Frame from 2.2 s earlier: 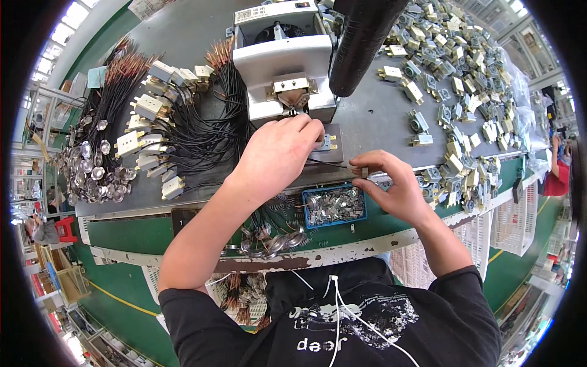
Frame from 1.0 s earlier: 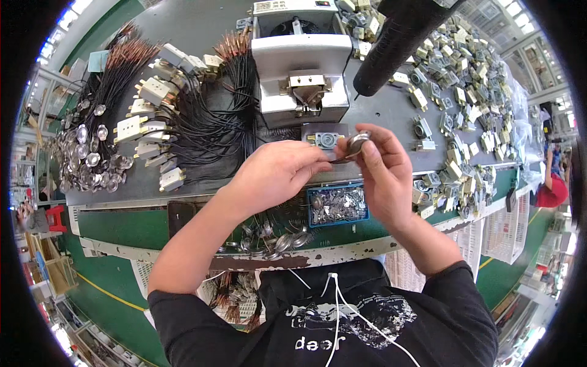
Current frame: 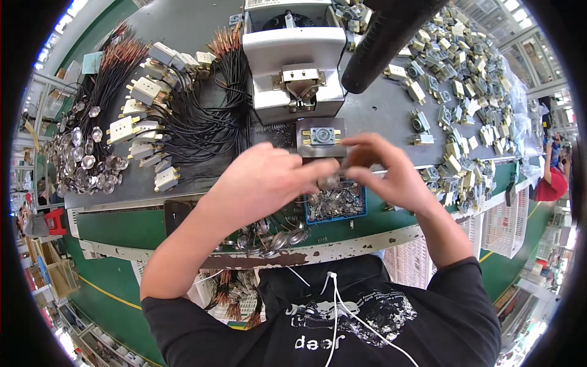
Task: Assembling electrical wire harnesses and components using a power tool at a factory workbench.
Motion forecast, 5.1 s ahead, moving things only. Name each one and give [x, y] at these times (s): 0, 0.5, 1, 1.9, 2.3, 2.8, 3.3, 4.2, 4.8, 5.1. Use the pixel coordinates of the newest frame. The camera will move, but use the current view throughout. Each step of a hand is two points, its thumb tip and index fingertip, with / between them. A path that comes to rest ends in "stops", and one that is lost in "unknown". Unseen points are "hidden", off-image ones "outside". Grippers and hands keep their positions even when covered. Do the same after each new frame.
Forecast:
black electric screwdriver: [383, 39] [383, 39] [441, 36] [396, 21] [375, 15] [361, 9] [428, 45] [422, 61] [414, 71] [443, 74]
metal disc with black wire: [328, 180] [320, 137] [325, 137] stops
left hand: [314, 191]/[316, 172] [312, 147]/[316, 127] [318, 145]/[322, 124] unknown
right hand: [349, 172]/[343, 153] [388, 131]/[410, 155] [432, 28]/outside outside outside [288, 1]/outside [371, 10]/[365, 3] [369, 47]/outside [351, 63]/outside [410, 46]/outside

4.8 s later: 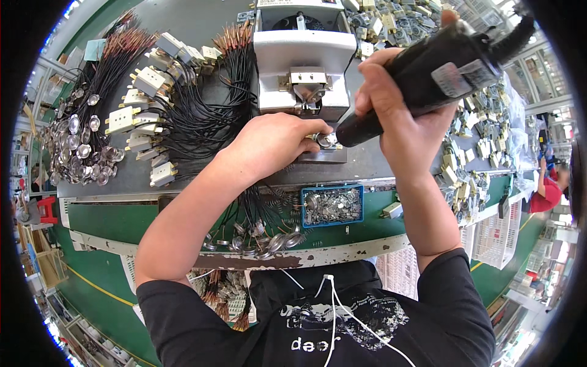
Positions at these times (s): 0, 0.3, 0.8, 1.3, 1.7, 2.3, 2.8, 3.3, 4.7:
black electric screwdriver: [420, 83] [448, 88] [450, 90] [448, 100] [445, 98] [437, 94] [444, 100] [438, 43] [417, 51]
left hand: [316, 150]/[320, 133] [318, 155]/[317, 132] [328, 150]/[315, 135] [328, 150]/[317, 133] [330, 155]/[318, 132] [330, 151]/[320, 131] [327, 155]/[318, 131] [317, 152]/[319, 132] [319, 151]/[322, 132]
right hand: [365, 70]/[436, 15] [426, 60]/[485, 20] [418, 55]/[481, 18] [410, 65]/[473, 22] [419, 67]/[481, 23] [401, 66]/[471, 23] [423, 74]/[491, 25] [392, 3]/outside [370, 22]/[372, 10]

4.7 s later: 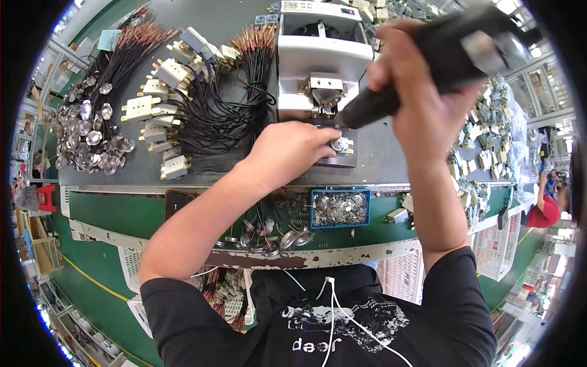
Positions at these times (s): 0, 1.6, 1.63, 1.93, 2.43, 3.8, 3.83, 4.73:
black electric screwdriver: [431, 64] [426, 79] [425, 79] [426, 81] [417, 92] [413, 40] [412, 40] [451, 85]
left hand: [330, 154]/[333, 136] [327, 151]/[330, 135] [327, 151]/[329, 136] [326, 151]/[329, 137] [324, 149]/[332, 133] [343, 212]/[345, 204] [344, 212]/[346, 205] [322, 155]/[318, 149]
right hand: [392, 36]/[393, 25] [379, 73]/[381, 66] [376, 74]/[379, 67] [375, 74]/[379, 71] [361, 88]/[373, 80] [361, 15]/[376, 8] [353, 17]/[368, 9] [368, 71]/[393, 32]

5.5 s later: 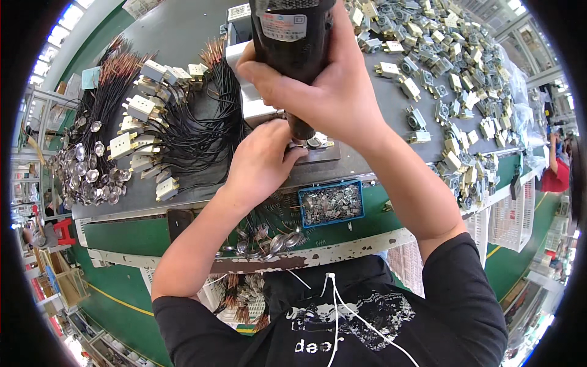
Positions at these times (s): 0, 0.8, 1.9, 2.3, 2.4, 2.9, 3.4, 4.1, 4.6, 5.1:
black electric screwdriver: [293, 46] [306, 64] [367, 42] stops
grey and cream thermostat housing: [317, 141] hidden [146, 150] [141, 158] stops
grey and cream thermostat housing: [410, 88] [410, 88] [409, 85] [375, 129] [361, 153] [346, 152] [317, 139] stops
left hand: [302, 150]/[296, 143] [306, 146]/[298, 135] [140, 160]/[133, 141] [262, 168]/[259, 159] [265, 165]/[262, 159] [260, 154]/[261, 144] [241, 148]/[241, 134] [215, 169]/[218, 162] [239, 180]/[230, 181] [226, 161]/[220, 172]
right hand: [245, 75]/outside [252, 98]/[274, 42] [404, 83]/[408, 65] [378, 138]/[371, 107] [372, 150]/[356, 123] [349, 168]/[344, 124] [329, 151]/[332, 143] [280, 207]/[284, 195] [294, 214]/[278, 194] [247, 203]/[247, 193]

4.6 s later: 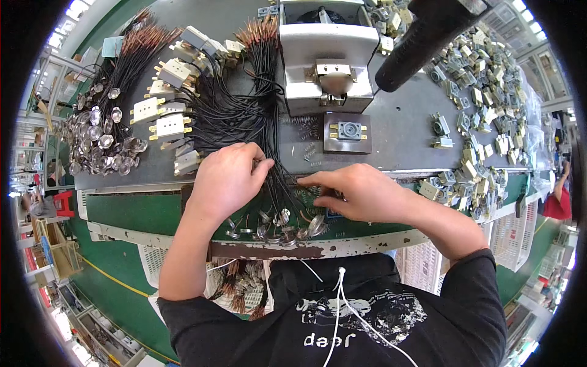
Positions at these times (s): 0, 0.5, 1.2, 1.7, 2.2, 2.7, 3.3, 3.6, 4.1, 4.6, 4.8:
metal disc with black wire: hidden hidden hidden hidden hidden [384, 179] [387, 178] [377, 157] [363, 145] [365, 138] [362, 132]
left hand: [263, 164]/[253, 165] [254, 142]/[246, 153] [247, 184]/[251, 179] [246, 178]/[244, 176] [262, 116]/[256, 106] [341, 135]/[338, 127] [347, 150]/[351, 131] [330, 169]/[332, 158] [323, 155]/[319, 146] [327, 161]/[323, 151] [317, 151]/[315, 138]
right hand: [319, 203]/[304, 182] [274, 187]/[273, 177] [273, 182]/[286, 178] [269, 154]/[274, 160] [363, 189]/[341, 171] [360, 188]/[353, 170] [372, 186]/[379, 164] [367, 168]/[360, 147] [363, 144]/[346, 129] [360, 138]/[345, 131] [361, 144]/[346, 114]

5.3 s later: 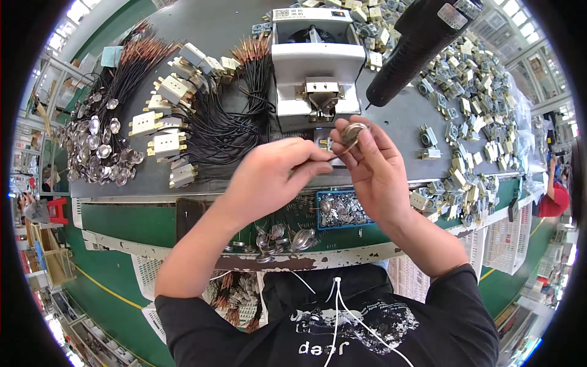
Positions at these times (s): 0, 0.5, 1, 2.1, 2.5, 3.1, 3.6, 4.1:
black electric screwdriver: [417, 46] [417, 46] [417, 46] [417, 46] [417, 46] [456, 71] [407, 36] [394, 34]
metal disc with black wire: [354, 133] [347, 157] [351, 137] [334, 181] [340, 145] stops
left hand: [324, 170]/[323, 159] [294, 181]/[305, 171] [311, 166]/[317, 155] [319, 195]/[337, 169] [328, 153]/[333, 136] [329, 156]/[328, 140] stops
right hand: [365, 136]/[348, 117] [339, 164]/[332, 160] [371, 123]/[352, 117] [355, 179]/[359, 170] [416, 100]/[429, 86] outside [366, 25]/[381, 18] [332, 20]/[353, 11]

